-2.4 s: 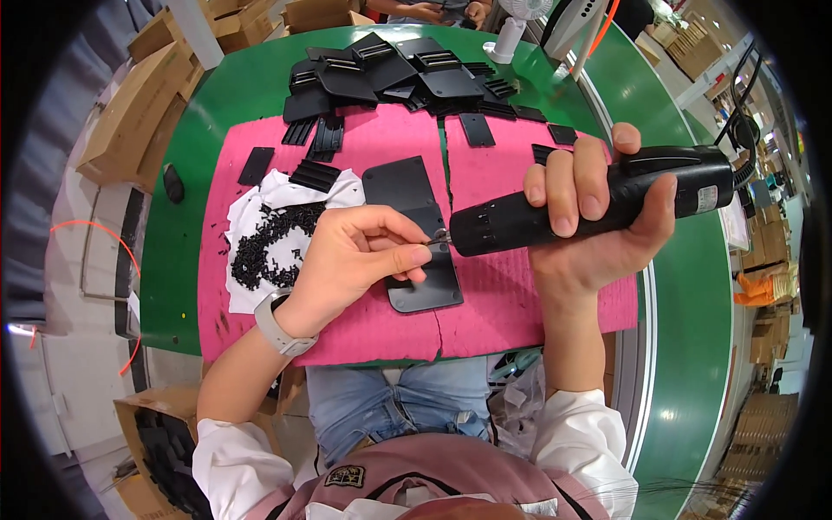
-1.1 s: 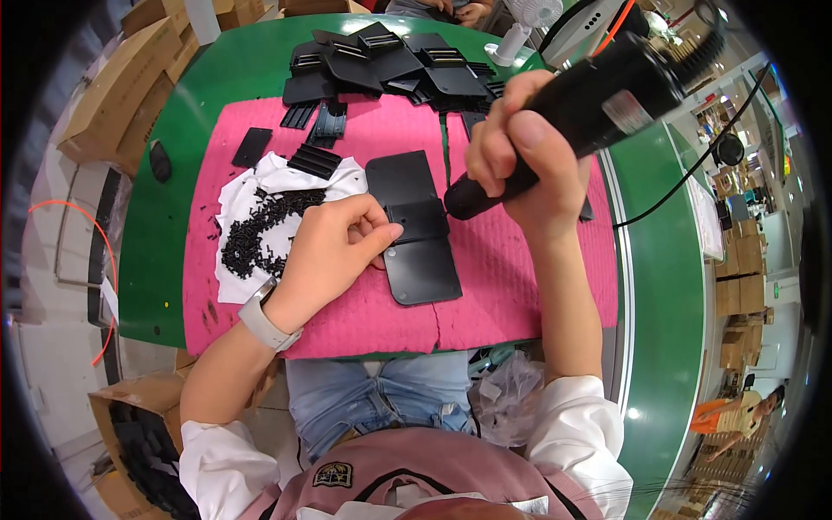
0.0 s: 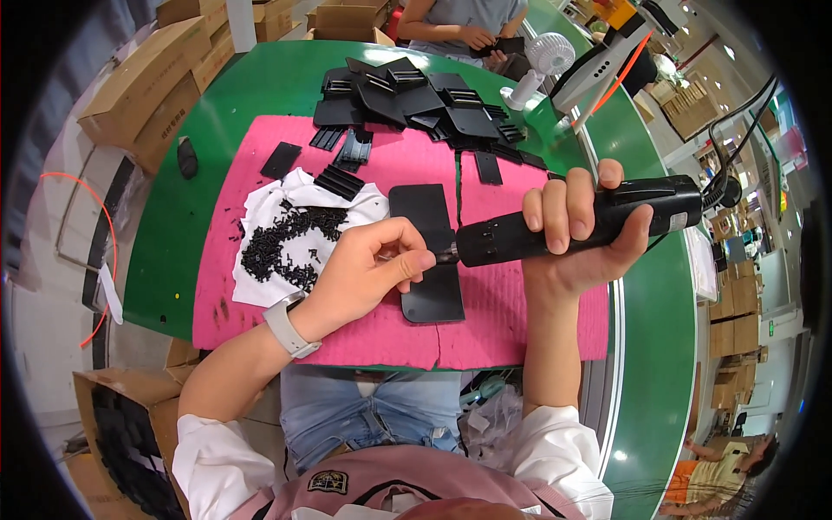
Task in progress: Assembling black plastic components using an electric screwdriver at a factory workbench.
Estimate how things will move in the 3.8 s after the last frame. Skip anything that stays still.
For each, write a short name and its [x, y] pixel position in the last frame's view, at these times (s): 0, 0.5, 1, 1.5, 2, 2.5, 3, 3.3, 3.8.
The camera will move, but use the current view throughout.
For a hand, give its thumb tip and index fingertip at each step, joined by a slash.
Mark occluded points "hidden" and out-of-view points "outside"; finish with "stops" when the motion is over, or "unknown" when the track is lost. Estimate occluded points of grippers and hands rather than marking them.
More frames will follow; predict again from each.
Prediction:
black electric screwdriver: [578, 221] [570, 222] [557, 179] [504, 138] [500, 144] [492, 149] [504, 161] [592, 209] [572, 182]
black plastic folding stand: [426, 253] [426, 253] [426, 253] [426, 254] [426, 256] [426, 262] [425, 261] [428, 256] [98, 398]
left hand: [429, 253]/[418, 262] [432, 268]/[419, 269] [428, 272]/[410, 227] [419, 270]/[408, 234] [419, 270]/[409, 233] [417, 273]/[410, 237] [414, 275]/[410, 239] [429, 268]/[411, 227] [106, 418]/[118, 420]
right hand: [655, 212]/[614, 174] [642, 207]/[599, 176] [560, 162]/[531, 136] [434, 151]/[440, 142] [423, 166]/[432, 151] [410, 184]/[418, 154] [422, 208]/[435, 170] [651, 213]/[626, 175] [623, 171]/[595, 141]

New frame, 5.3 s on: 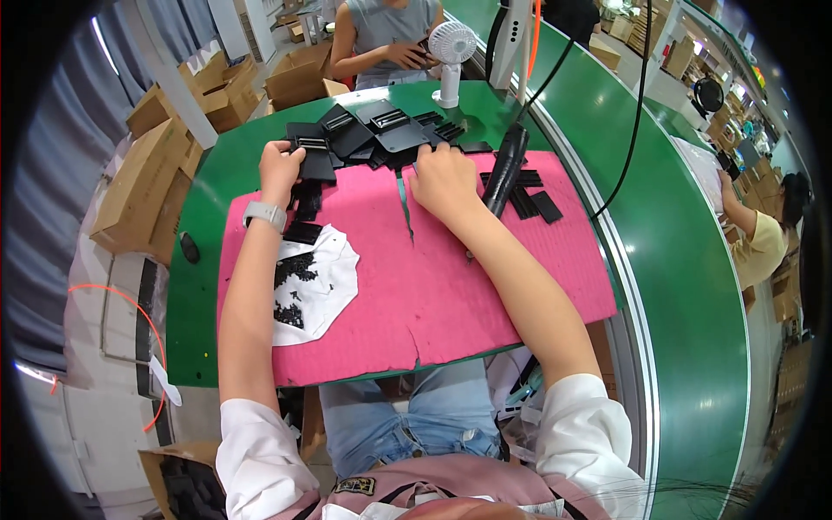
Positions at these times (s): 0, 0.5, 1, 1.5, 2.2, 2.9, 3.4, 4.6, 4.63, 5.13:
black electric screwdriver: [503, 173] [503, 173] [503, 173] [503, 173] [503, 173] [468, 159] [471, 221] [455, 235] [454, 235] [468, 181]
black plastic folding stand: [309, 149] [370, 204] [373, 218] [375, 222] [375, 267] stops
small black ribbed plastic cover: [432, 159] [382, 195] [370, 203] [374, 210] [375, 258] stops
tiny black screw: hidden hidden hidden hidden hidden hidden [357, 248] [368, 263] [368, 263] [376, 268]
left hand: [304, 148]/[290, 146] [356, 210]/[346, 195] [363, 223]/[349, 218] [364, 224]/[350, 227] [275, 286]/[265, 282] [297, 246]/[304, 255] [344, 241]/[357, 250] [356, 254]/[367, 263] [357, 254]/[367, 263] [345, 248]/[342, 247]
right hand: [418, 170]/[428, 157] [394, 211]/[394, 188] [387, 221]/[382, 197] [393, 225]/[395, 204] [443, 179]/[449, 167] [459, 134]/[446, 126] [572, 250]/[484, 129] [528, 263]/[464, 169] [529, 256]/[460, 167] [496, 134]/[459, 115]

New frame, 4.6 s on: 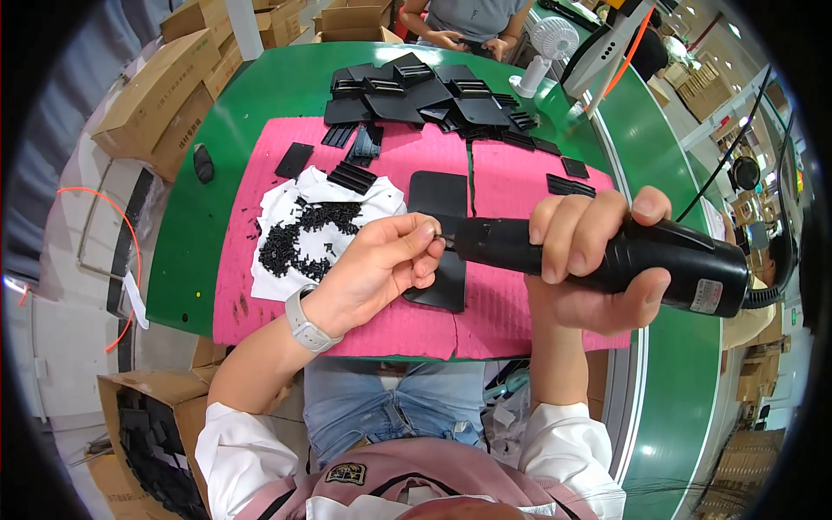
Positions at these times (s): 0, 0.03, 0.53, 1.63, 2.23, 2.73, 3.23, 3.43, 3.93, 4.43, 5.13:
black electric screwdriver: [598, 253] [599, 253] [611, 205] [581, 166] [596, 207] [588, 223] [579, 223] [569, 209] [487, 141] [450, 135] [443, 150]
black plastic folding stand: [439, 242] [439, 242] [439, 242] [443, 242] [416, 247] [416, 247] [416, 247] [416, 247] [415, 244] [419, 249] [422, 252]
small black ribbed plastic cover: [446, 233] [446, 233] [446, 233] [446, 232] [428, 225] hidden hidden hidden hidden hidden hidden
tiny black screw: [438, 237] [438, 237] [471, 251] hidden hidden hidden hidden hidden hidden hidden hidden
left hand: [428, 223]/[435, 236] [429, 224]/[436, 236] [410, 211]/[405, 209] [421, 232]/[408, 231] [379, 194]/[380, 199] [415, 225]/[426, 214] [423, 244]/[429, 233] [420, 241]/[423, 229] [404, 221]/[389, 218] [409, 234]/[391, 226] [407, 234]/[383, 235]
right hand: [673, 310]/[648, 201] [674, 304]/[647, 199] [647, 168]/[615, 131] [497, 142]/[500, 135] [620, 180]/[589, 141] [661, 203]/[626, 154] [653, 205]/[611, 157] [641, 170]/[607, 135] [480, 107]/[472, 94] [436, 119]/[433, 106] [410, 146]/[412, 126]

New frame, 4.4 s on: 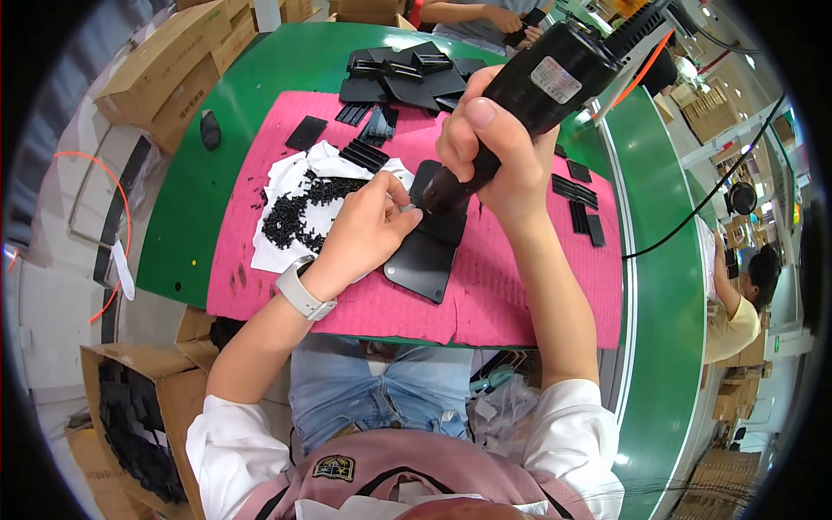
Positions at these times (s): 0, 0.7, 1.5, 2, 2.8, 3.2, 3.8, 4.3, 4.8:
black electric screwdriver: [517, 114] [510, 118] [550, 150] [591, 171] [563, 197] [545, 192] [572, 211] stops
black plastic folding stand: [430, 231] [432, 234] [432, 235] [158, 329] hidden hidden hidden hidden hidden
black plastic folding stand: hidden hidden hidden hidden [444, 78] [444, 78] [438, 68] [444, 161] [424, 171]
small black ribbed plastic cover: hidden hidden hidden hidden hidden hidden hidden [619, 234] [603, 228]
left hand: [417, 217]/[399, 208] [415, 217]/[391, 216] [419, 213]/[391, 213] [158, 323]/[159, 310] [113, 329]/[116, 317] [343, 196]/[356, 193] [338, 173]/[340, 170] [421, 183]/[431, 146] [406, 160]/[411, 172]
right hand: [471, 104]/[465, 92] [446, 126]/[445, 108] [511, 137]/[488, 102] [648, 150]/[631, 125] [571, 159]/[560, 153] [549, 166]/[550, 171] [462, 100]/[456, 71] [503, 271]/[528, 234] [597, 232]/[607, 224]

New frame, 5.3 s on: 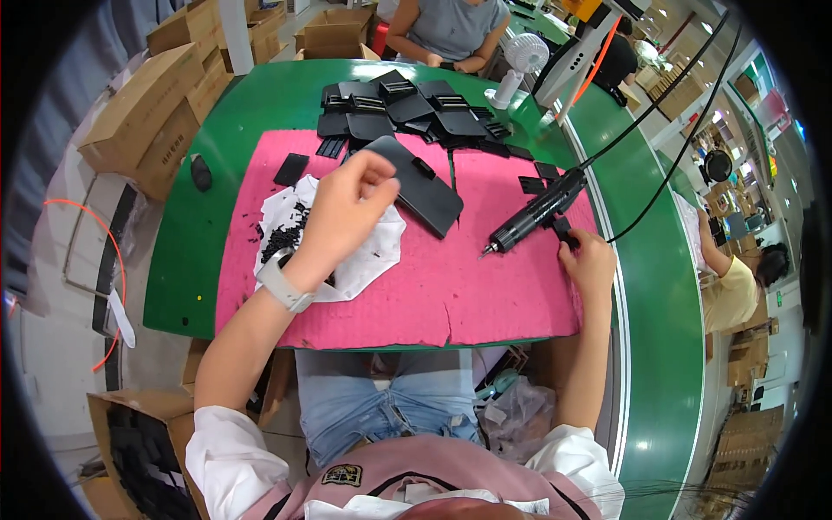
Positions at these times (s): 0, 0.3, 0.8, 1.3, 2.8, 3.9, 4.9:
black electric screwdriver: [537, 211] [537, 211] [537, 211] [537, 211] [537, 211] [537, 211] [532, 181]
black plastic folding stand: [413, 185] [414, 190] [423, 229] [421, 240] [441, 239] [440, 234] [443, 233]
small black ribbed plastic cover: [564, 230] [562, 230] [494, 222] [444, 223] [447, 227] [442, 223] [450, 228]
left hand: [395, 185]/[392, 169] [420, 168]/[422, 159] [401, 218]/[400, 207] [400, 222]/[398, 211] [361, 199]/[359, 185] [310, 227]/[303, 223] [301, 210]/[291, 209]
right hand: [567, 242]/[572, 233] [565, 243]/[572, 238] [504, 252]/[512, 235] [447, 254]/[457, 233] [463, 245]/[468, 230] [461, 248]/[464, 229] [541, 146]/[522, 145]

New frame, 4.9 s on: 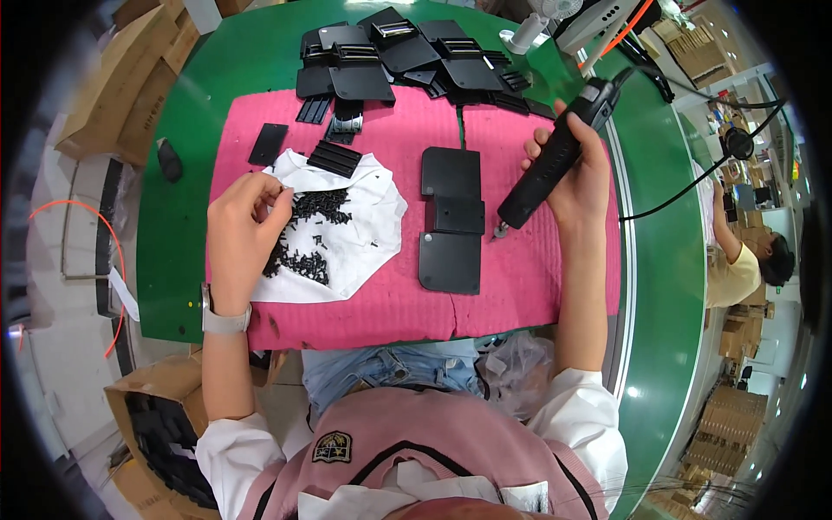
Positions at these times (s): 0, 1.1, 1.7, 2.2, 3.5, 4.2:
black electric screwdriver: [556, 153] [602, 141] [601, 127] [567, 116] [606, 137] [583, 140]
left hand: [283, 196]/[272, 196] [403, 204]/[413, 193] [415, 223]/[414, 222] [430, 225]/[417, 227] [423, 218]/[420, 212] [414, 223]/[420, 208]
right hand: [573, 119]/[548, 110] [710, 177]/[622, 67] [682, 130]/[578, 66] [516, 155]/[480, 112] [680, 153]/[595, 96] [662, 132]/[589, 93]

